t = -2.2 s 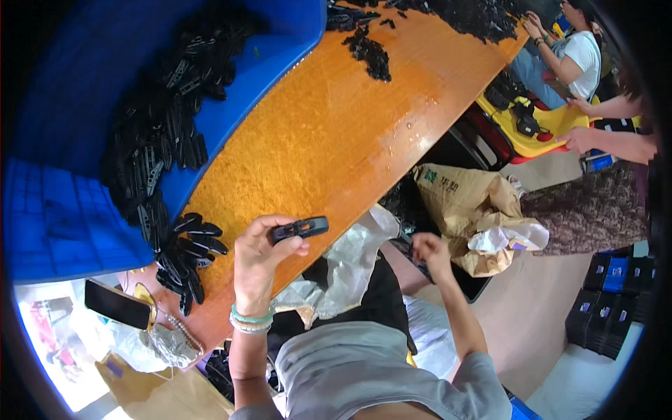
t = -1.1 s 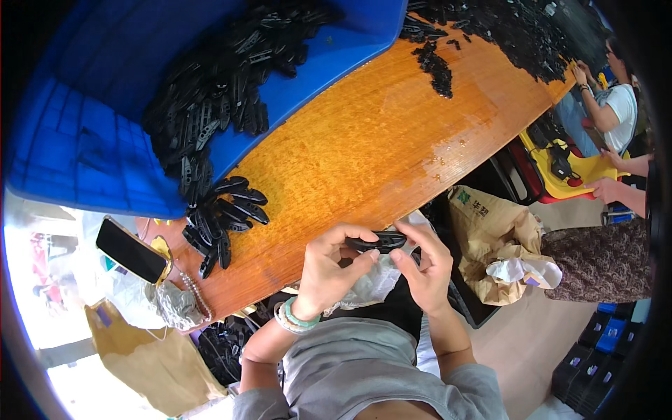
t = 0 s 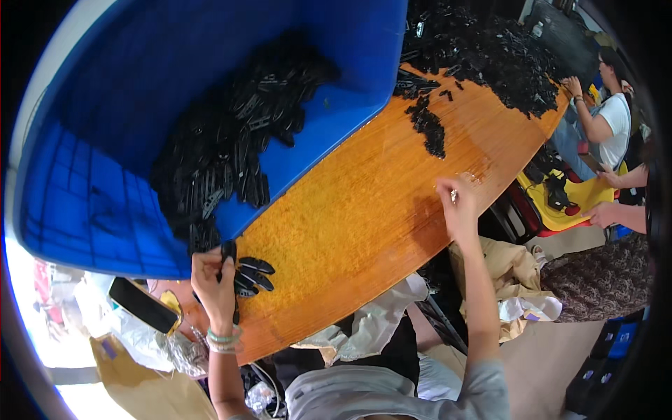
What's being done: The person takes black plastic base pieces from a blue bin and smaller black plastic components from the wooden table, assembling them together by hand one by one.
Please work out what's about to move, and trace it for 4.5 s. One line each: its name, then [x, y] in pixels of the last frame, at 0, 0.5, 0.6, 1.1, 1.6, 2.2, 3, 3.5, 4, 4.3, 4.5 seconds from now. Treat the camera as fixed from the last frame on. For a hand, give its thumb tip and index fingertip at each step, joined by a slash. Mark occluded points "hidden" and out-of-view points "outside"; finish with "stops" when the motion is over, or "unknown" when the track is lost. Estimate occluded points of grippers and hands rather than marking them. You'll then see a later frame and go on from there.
black plastic base piece: [228, 255] [258, 271] [260, 274] [284, 277] [314, 284] [367, 292] [353, 307] [362, 314] hidden hidden hidden
black plastic base piece: hidden hidden hidden hidden hidden [259, 261] [259, 261] [259, 261] [259, 261] [242, 260] [234, 269]
small black plastic component: hidden [430, 119] [438, 124] [485, 189] [434, 320] [380, 287] [364, 306] hidden hidden hidden hidden
left hand: [226, 258]/[220, 259] [251, 277]/[245, 270] [260, 280]/[251, 265] [285, 287]/[277, 271] [316, 291]/[306, 272] [361, 308]/[357, 285] [365, 316]/[359, 299] [352, 320]/[354, 304] [255, 266]/[256, 254] [244, 270]/[233, 262] [232, 275]/[223, 255]
right hand: [439, 187]/[438, 185] [428, 130]/[427, 128] [435, 126]/[436, 122] [492, 191]/[486, 177] [439, 318]/[437, 314] [383, 295]/[383, 281] [378, 310]/[376, 301] [375, 318]/[374, 304] [436, 177]/[432, 173] [451, 113]/[450, 110] [450, 103]/[454, 103]

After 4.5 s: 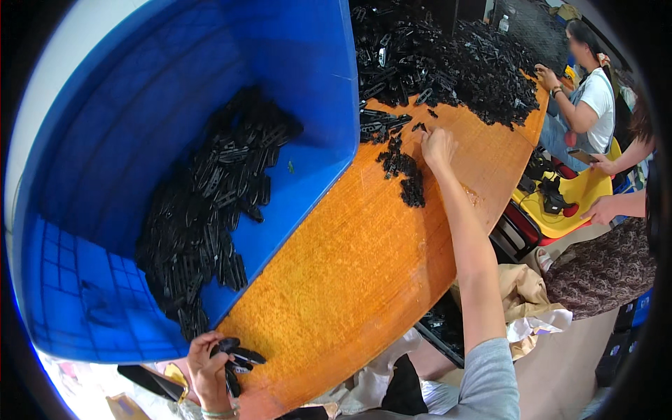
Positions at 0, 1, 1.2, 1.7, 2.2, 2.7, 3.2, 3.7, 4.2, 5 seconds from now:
black plastic base piece: [225, 346] [286, 338] [344, 350] [356, 368] [357, 372] hidden hidden hidden hidden hidden
black plastic base piece: hidden hidden [249, 351] [249, 351] [249, 351] [249, 351] [250, 346] [322, 356] [347, 357] [339, 367]
small black plastic component: [419, 127] [406, 354] [386, 364] [359, 381] hidden hidden hidden hidden hidden hidden
small black plastic component: hidden hidden hidden hidden hidden hidden [421, 180] [423, 265] [374, 367] [348, 367]
left hand: [223, 355]/[212, 337] [290, 350]/[279, 336] [341, 365]/[332, 349] [359, 379]/[353, 361] [349, 387]/[345, 368] [248, 357]/[245, 344] [248, 348]/[242, 342] [328, 369]/[320, 349] [348, 369]/[336, 353] [345, 375]/[324, 364]
right hand: [425, 133]/[429, 131] [415, 355]/[418, 348] [397, 358]/[404, 353] [379, 372]/[377, 369] [371, 382]/[369, 368] [411, 263]/[406, 258] [420, 183]/[420, 180] [438, 272]/[428, 265] [388, 362]/[385, 356] [359, 368]/[360, 360]

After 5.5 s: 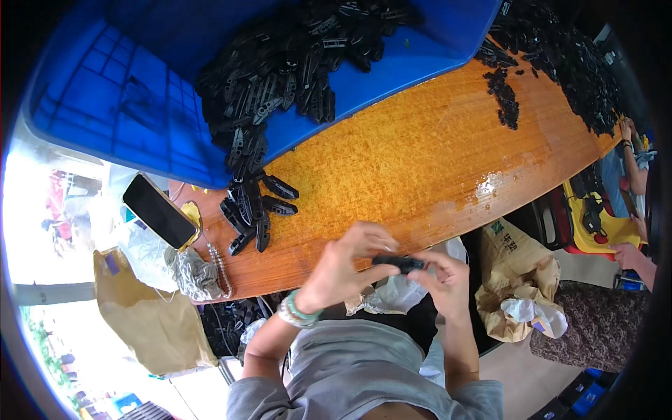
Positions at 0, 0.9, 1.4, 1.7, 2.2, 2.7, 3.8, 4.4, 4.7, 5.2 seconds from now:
black plastic base piece: [280, 187] [304, 201] [362, 205] [406, 239] [420, 265] [426, 265] hidden hidden hidden hidden
black plastic base piece: hidden hidden [290, 185] [290, 185] [290, 185] [290, 185] [290, 185] [314, 196] [331, 207] [332, 216]
small black plastic component: hidden [504, 116] [495, 194] [477, 261] [435, 264] hidden hidden hidden hidden hidden
left hand: [383, 259]/[378, 239] [305, 211]/[298, 196] [348, 205]/[354, 194] [400, 249]/[399, 229] [421, 276]/[423, 255] [420, 275]/[416, 239] [277, 197]/[285, 179] [308, 209]/[304, 174] [324, 217]/[322, 185] [325, 206]/[334, 193]
right hand: [409, 276]/[414, 251] [506, 116]/[507, 114] [471, 300]/[468, 297] [483, 265]/[485, 256] [437, 273]/[444, 263] [442, 265]/[446, 257] [414, 268]/[414, 254] [509, 118]/[511, 118] [510, 115]/[511, 115] [526, 138]/[523, 136]

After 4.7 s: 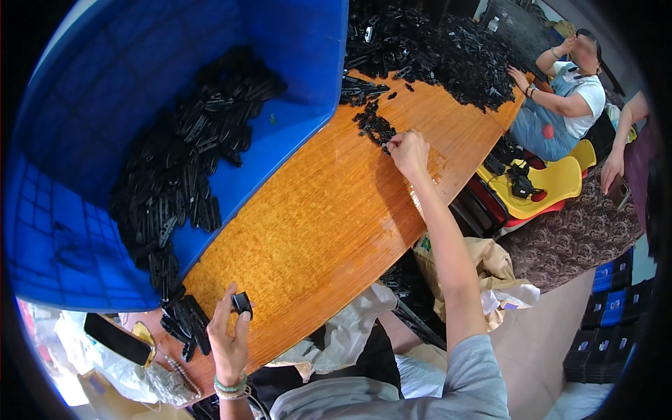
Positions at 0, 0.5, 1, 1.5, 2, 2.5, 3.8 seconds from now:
black plastic base piece: [242, 306] [244, 314] [245, 319] [306, 313] [340, 337] [331, 331] hidden
black plastic base piece: hidden hidden hidden [198, 312] [198, 312] [198, 312] [225, 320]
small black plastic component: hidden [410, 159] [404, 216] [390, 296] [353, 333] hidden hidden
small black plastic component: hidden [402, 156] [406, 171] [406, 171] [406, 171] [406, 171] hidden
left hand: [241, 314]/[229, 287] [234, 308]/[242, 291] [229, 313]/[240, 309] [307, 322]/[295, 306] [348, 344]/[341, 325] [334, 341]/[330, 327] [234, 328]/[217, 314]
right hand: [392, 142]/[393, 142] [415, 157]/[412, 155] [456, 203]/[448, 210] [399, 300]/[400, 297] [359, 334]/[364, 327] [346, 333]/[347, 319] [439, 200]/[435, 198]

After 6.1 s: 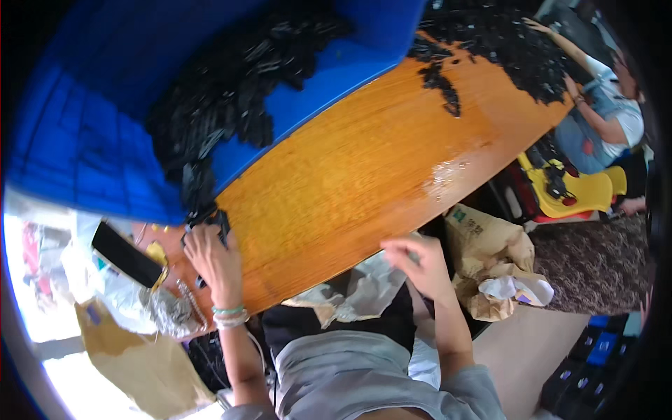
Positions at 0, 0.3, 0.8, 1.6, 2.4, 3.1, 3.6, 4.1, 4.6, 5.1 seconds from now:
black plastic base piece: [222, 226] [256, 220] [256, 231] [394, 281] [382, 274] [384, 280] [365, 291] hidden hidden hidden
black plastic base piece: hidden hidden hidden [225, 259] [225, 259] [225, 259] [225, 259] [230, 256] [270, 239] [353, 245]
small black plastic component: hidden [455, 105] [470, 270] [410, 281] [393, 274] [395, 280] hidden hidden hidden hidden
small black plastic component: hidden hidden hidden hidden hidden hidden hidden [466, 117] [468, 141] [452, 185]
left hand: [228, 234]/[217, 230] [254, 235]/[250, 230] [254, 242]/[246, 233] [390, 290]/[387, 270] [386, 287]/[381, 266] [388, 290]/[384, 269] [363, 300]/[359, 276] [233, 263]/[221, 260] [273, 250]/[266, 237] [347, 257]/[337, 239]
right hand: [390, 255]/[389, 244] [458, 112]/[457, 106] [469, 260]/[465, 257] [416, 289]/[416, 280] [404, 276]/[405, 273] [402, 280]/[407, 274] [384, 296]/[382, 280] [463, 127]/[464, 124] [479, 141]/[474, 137] [442, 289]/[441, 288]

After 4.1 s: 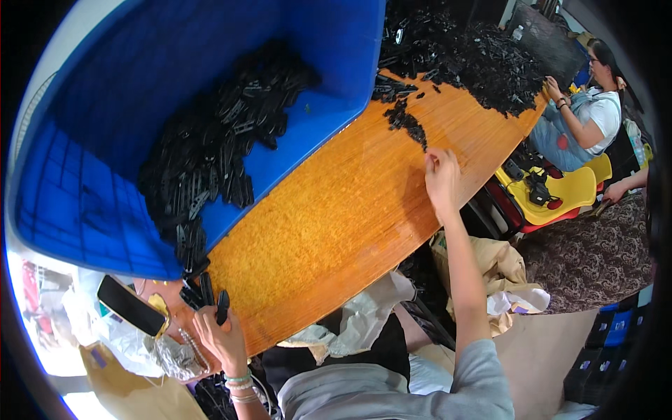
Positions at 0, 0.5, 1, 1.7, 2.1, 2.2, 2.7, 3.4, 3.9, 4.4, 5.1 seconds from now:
black plastic base piece: [223, 308] [255, 291] [327, 290] [365, 310] [371, 320] [363, 326] [356, 321] hidden hidden hidden hidden
black plastic base piece: [204, 322] [204, 322] [204, 322] [204, 322] [204, 322] [204, 322] [204, 322] [204, 326] [217, 317] [280, 302] [366, 313]
small black plastic component: [425, 149] [429, 172] [415, 220] [379, 311] [379, 319] [368, 325] hidden hidden hidden hidden hidden
small black plastic component: hidden hidden hidden hidden hidden hidden hidden hidden [429, 132] [423, 186] [395, 312]
left hand: [226, 314]/[214, 312] [259, 300]/[251, 289] [324, 301]/[313, 286] [365, 326]/[353, 308] [362, 329]/[356, 305] [366, 334]/[363, 308] [359, 331]/[355, 315] [208, 332]/[197, 324] [221, 323]/[212, 320] [277, 308]/[271, 296] [366, 325]/[359, 304]
right hand: [423, 160]/[424, 156] [439, 171]/[434, 168] [432, 313]/[431, 312] [385, 315]/[389, 310] [384, 320]/[388, 315] [379, 324]/[382, 319] [369, 327]/[373, 313] [407, 201]/[403, 198] [423, 132]/[424, 132] [432, 318]/[431, 320] [401, 314]/[400, 306]

